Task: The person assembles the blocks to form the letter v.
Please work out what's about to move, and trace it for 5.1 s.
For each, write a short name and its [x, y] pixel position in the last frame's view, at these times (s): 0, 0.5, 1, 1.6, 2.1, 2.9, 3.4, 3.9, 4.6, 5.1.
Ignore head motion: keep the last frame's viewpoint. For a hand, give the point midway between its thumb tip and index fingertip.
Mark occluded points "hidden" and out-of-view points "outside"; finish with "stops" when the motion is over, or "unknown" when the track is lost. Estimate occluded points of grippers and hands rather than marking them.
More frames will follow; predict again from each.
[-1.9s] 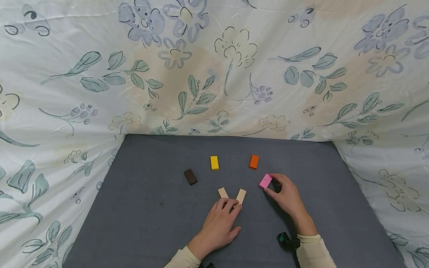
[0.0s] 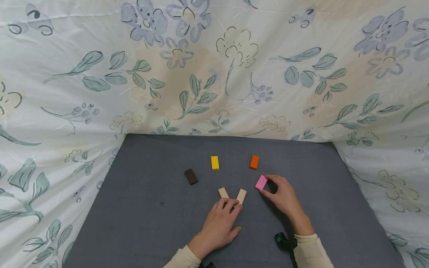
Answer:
pink block: [261, 182] [261, 182] [260, 183] [259, 183] [258, 183] [256, 183] [255, 183] [254, 183] stops

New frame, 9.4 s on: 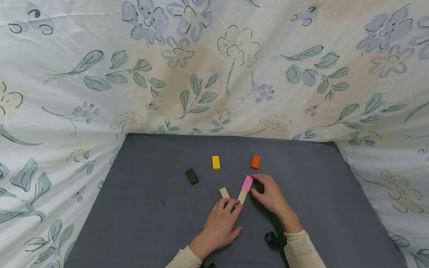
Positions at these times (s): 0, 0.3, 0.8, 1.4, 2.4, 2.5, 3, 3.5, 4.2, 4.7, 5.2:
right hand: [253, 183] [253, 183] [254, 182] [254, 181] [260, 175] [260, 175] [262, 173] [263, 170] [263, 168] [263, 166] [264, 165]

